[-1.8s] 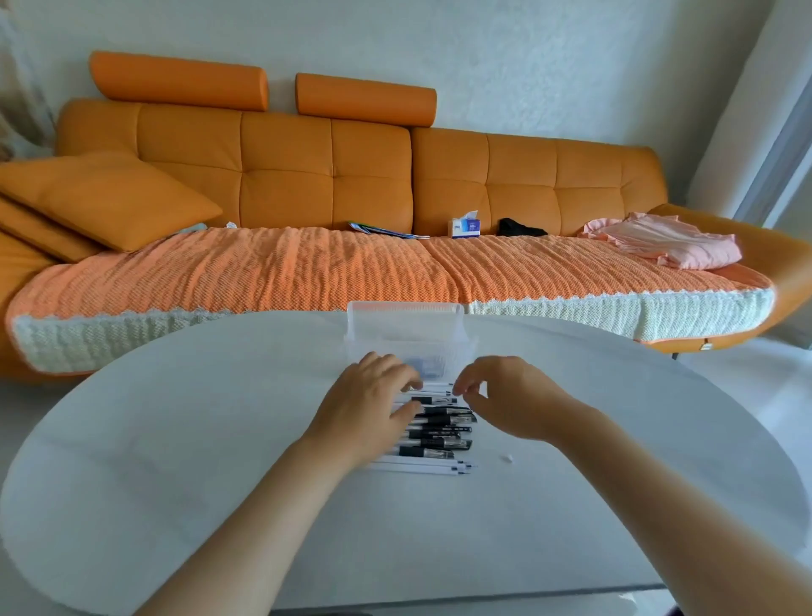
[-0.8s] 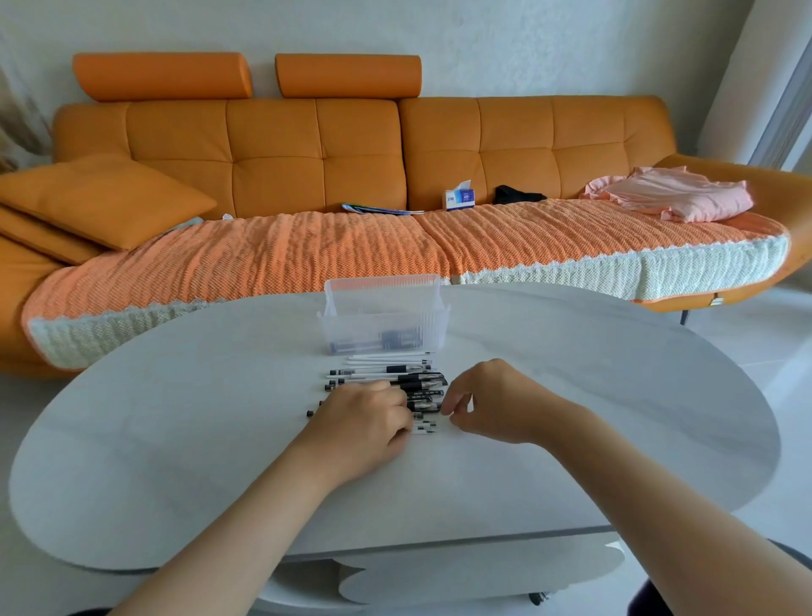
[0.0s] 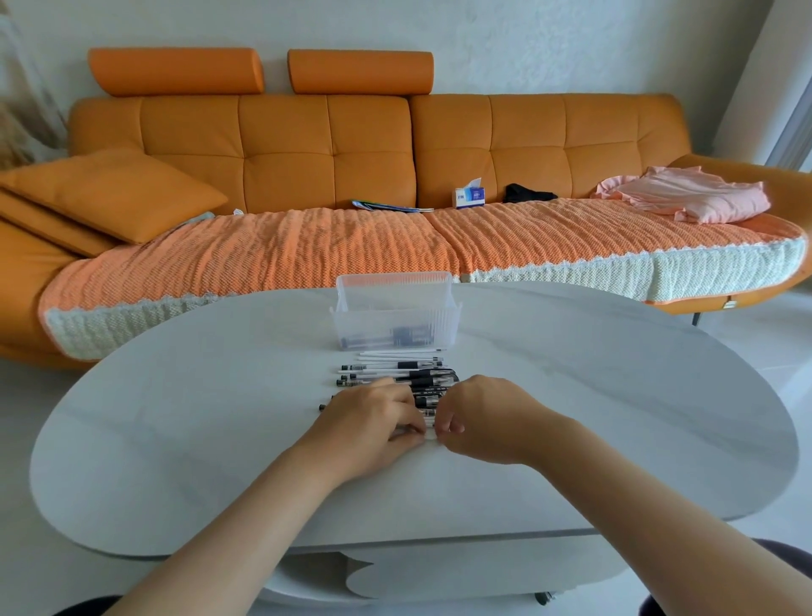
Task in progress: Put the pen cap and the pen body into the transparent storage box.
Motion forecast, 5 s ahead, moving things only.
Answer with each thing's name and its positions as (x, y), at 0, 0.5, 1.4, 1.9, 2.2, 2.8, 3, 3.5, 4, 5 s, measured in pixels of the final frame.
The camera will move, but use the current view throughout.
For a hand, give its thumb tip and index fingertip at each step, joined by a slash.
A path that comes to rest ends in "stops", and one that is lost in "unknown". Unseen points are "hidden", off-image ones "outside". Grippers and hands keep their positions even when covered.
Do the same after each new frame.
black-grip gel pen body: hidden hidden hidden hidden hidden hidden hidden (392, 395) (406, 383) (400, 382)
white pen refill: (428, 434) (417, 395) (411, 395) (414, 397) (420, 398) (420, 426) stops
tiny white refill cap: (452, 398) (448, 388) (425, 393) (425, 397) hidden hidden hidden hidden hidden hidden
left hand: (421, 434)/(423, 432) (402, 392)/(403, 390) (403, 390)/(402, 391) (405, 395)/(411, 401) (410, 397)/(418, 395) (411, 427)/(415, 419) (401, 429)/(406, 418) (402, 430)/(407, 406) (413, 398)/(415, 367) (417, 385)/(412, 381)
right hand: (444, 426)/(438, 433) (454, 387)/(448, 385) (434, 390)/(430, 394) (428, 390)/(442, 406) (432, 401)/(435, 403) (431, 399)/(421, 401) (422, 403)/(420, 407) (440, 388)/(442, 392) (447, 376)/(448, 379) (429, 380)/(430, 387)

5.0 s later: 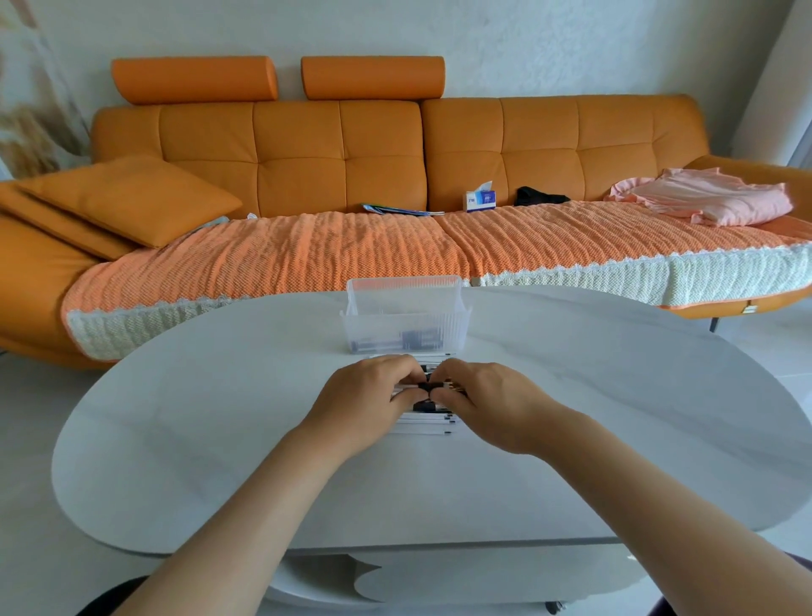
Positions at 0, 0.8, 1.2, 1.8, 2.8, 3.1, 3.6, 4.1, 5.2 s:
black-grip gel pen body: (409, 386) (415, 391) (429, 391) (419, 395) (431, 396) (421, 400) (350, 386) (407, 392) (412, 414)
clear pen cap with black clip: (436, 385) (484, 410) hidden hidden hidden hidden (487, 414) stops
silver pen tip cone: hidden hidden (457, 392) (452, 397) (451, 402) (448, 401) hidden hidden (478, 395)
white pen refill: hidden hidden hidden hidden hidden hidden (421, 383) (439, 398) (438, 424)
left hand: (426, 390)/(421, 385) (433, 390)/(432, 386) (440, 398)/(437, 385) (432, 394)/(433, 396) (434, 390)/(425, 413) (432, 401)/(430, 399) (365, 389)/(357, 384) (424, 394)/(423, 392) (426, 421)/(429, 408)
right hand: (438, 384)/(439, 391) (478, 405)/(472, 393) (463, 387)/(462, 397) (444, 404)/(449, 387) (449, 405)/(454, 399) (447, 398)/(455, 401) (473, 385)/(471, 395) (452, 396)/(454, 404) (471, 359)/(461, 356)

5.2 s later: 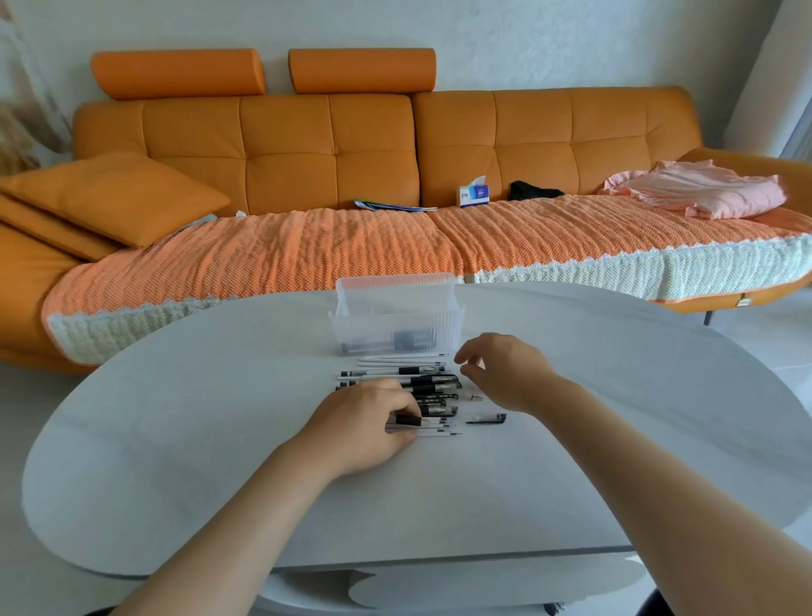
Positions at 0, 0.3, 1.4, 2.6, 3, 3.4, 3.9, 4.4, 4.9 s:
black-grip gel pen body: (403, 419) (409, 412) (383, 373) (381, 370) (369, 374) (388, 390) (388, 391) (403, 395) (421, 383)
white pen refill: (400, 363) (404, 366) (420, 376) (428, 368) (432, 368) (436, 387) (425, 388) (428, 395) (449, 381)
left hand: (418, 426)/(421, 413) (421, 427)/(424, 404) (390, 371)/(391, 373) (380, 365)/(390, 370) (380, 370)/(393, 368) (406, 385)/(417, 380) (411, 386)/(413, 379) (425, 392)/(426, 394) (442, 381)/(434, 391)
right hand: (464, 360)/(455, 357) (449, 358)/(443, 361) (461, 366)/(454, 372) (475, 361)/(458, 373) (471, 362)/(455, 364) (448, 388)/(434, 377) (444, 387)/(440, 389) (434, 395)/(436, 399) (457, 383)/(457, 400)

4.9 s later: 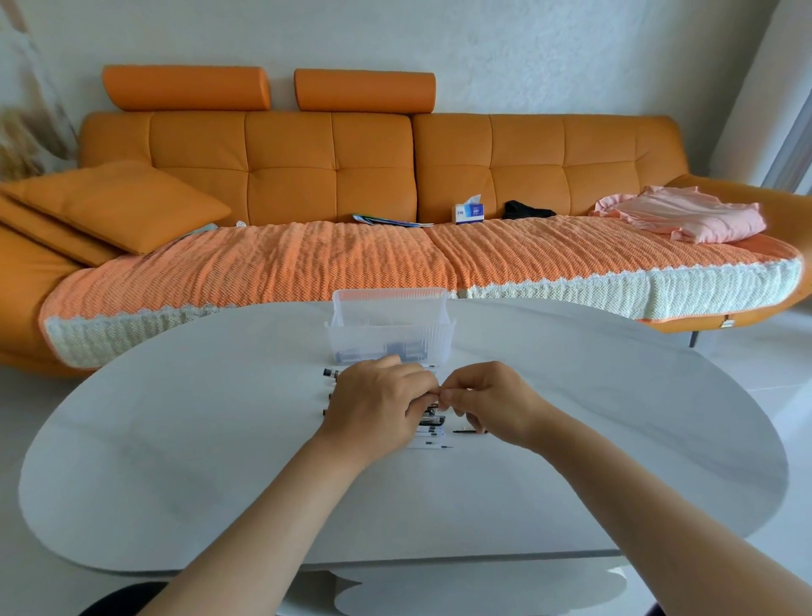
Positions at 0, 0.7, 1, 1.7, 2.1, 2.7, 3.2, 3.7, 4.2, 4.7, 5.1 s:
black-grip gel pen body: (412, 391) (410, 397) (410, 396) (398, 398) (396, 396) (401, 399) (403, 399) (406, 402) (415, 403) (424, 398) (431, 397)
silver pen tip cone: (462, 409) (462, 409) (462, 409) (437, 398) (438, 389) (425, 397) (426, 399) (429, 404) (438, 404) (449, 399) (454, 399)
tiny white refill cap: (441, 391) (464, 441) hidden hidden hidden hidden hidden hidden hidden hidden hidden
left hand: (432, 390)/(424, 399) (433, 398)/(433, 398) (422, 396)/(429, 390) (414, 396)/(415, 393) (411, 392)/(413, 390) (416, 399)/(421, 398) (418, 400)/(422, 405) (423, 406)/(423, 405) (430, 408)/(429, 403) (438, 397)/(446, 400) (442, 403)/(450, 399)
right hand: (446, 392)/(446, 409) (466, 444)/(462, 435) (470, 395)/(461, 393) (438, 401)/(435, 396) (440, 392)/(438, 390) (431, 400)/(430, 397) (426, 391)/(437, 408) (428, 404)/(430, 405) (441, 399)/(442, 404) (454, 394)/(457, 400) (458, 396)/(457, 406)

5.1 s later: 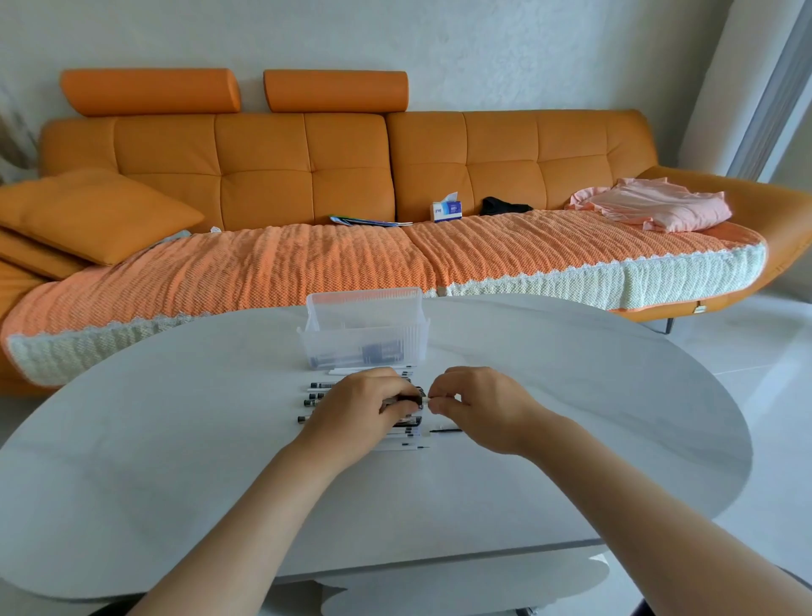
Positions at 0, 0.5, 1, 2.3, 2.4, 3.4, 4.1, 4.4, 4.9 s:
black-grip gel pen body: (403, 399) (396, 402) (385, 403) (376, 386) (381, 389) hidden hidden hidden hidden
clear pen cap with black clip: (447, 429) (446, 429) (439, 398) (407, 386) (410, 390) hidden hidden hidden hidden
left hand: (415, 404)/(423, 400) (408, 403)/(412, 397) (398, 403)/(401, 397) (384, 383)/(389, 378) (388, 385)/(390, 382) (339, 363)/(333, 317) (378, 388)/(378, 379) (389, 443)/(385, 435) (390, 439)/(386, 445)
right hand: (430, 396)/(431, 406) (449, 420)/(446, 419) (437, 399)/(432, 393) (422, 381)/(414, 379) (422, 380)/(404, 373) (388, 314)/(370, 329) (423, 368)/(404, 376) (439, 409)/(439, 407) (446, 419)/(439, 426)

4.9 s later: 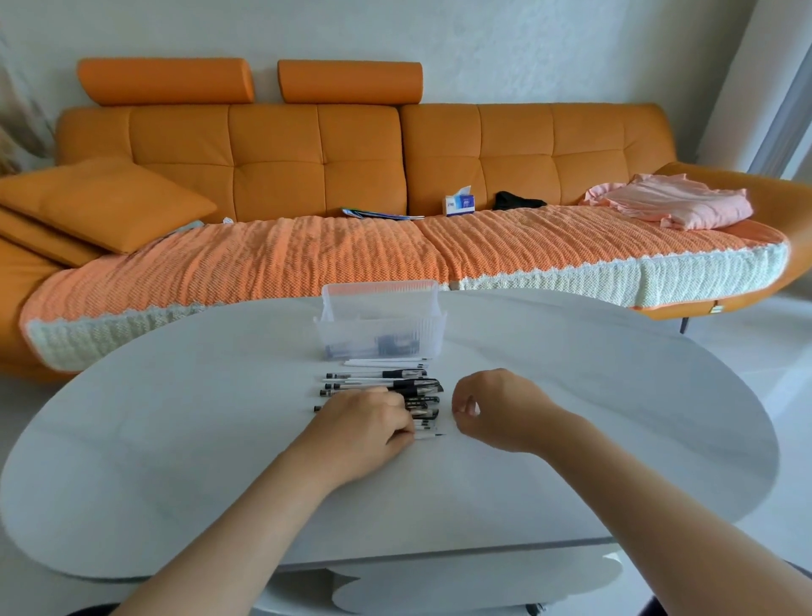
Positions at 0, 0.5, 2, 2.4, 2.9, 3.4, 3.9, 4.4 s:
white pen refill: (424, 436) (414, 398) (412, 431) (402, 436) stops
tiny white refill cap: (457, 414) (435, 396) hidden hidden hidden hidden hidden hidden
black-grip gel pen: hidden hidden (384, 384) (391, 386) (393, 377) (401, 391) (402, 388) (385, 389)
left hand: (407, 431)/(403, 436) (398, 397)/(396, 400) (403, 424)/(406, 426) (404, 431)/(408, 407) (394, 403)/(395, 354) (396, 394)/(401, 394) (400, 390)/(403, 392) (397, 391)/(400, 383)
right hand: (464, 412)/(456, 419) (440, 396)/(439, 395) (435, 376)/(427, 375) (425, 385)/(419, 383) (435, 375)/(426, 373) (418, 390)/(421, 401) (416, 387)/(431, 401) (455, 387)/(451, 391)

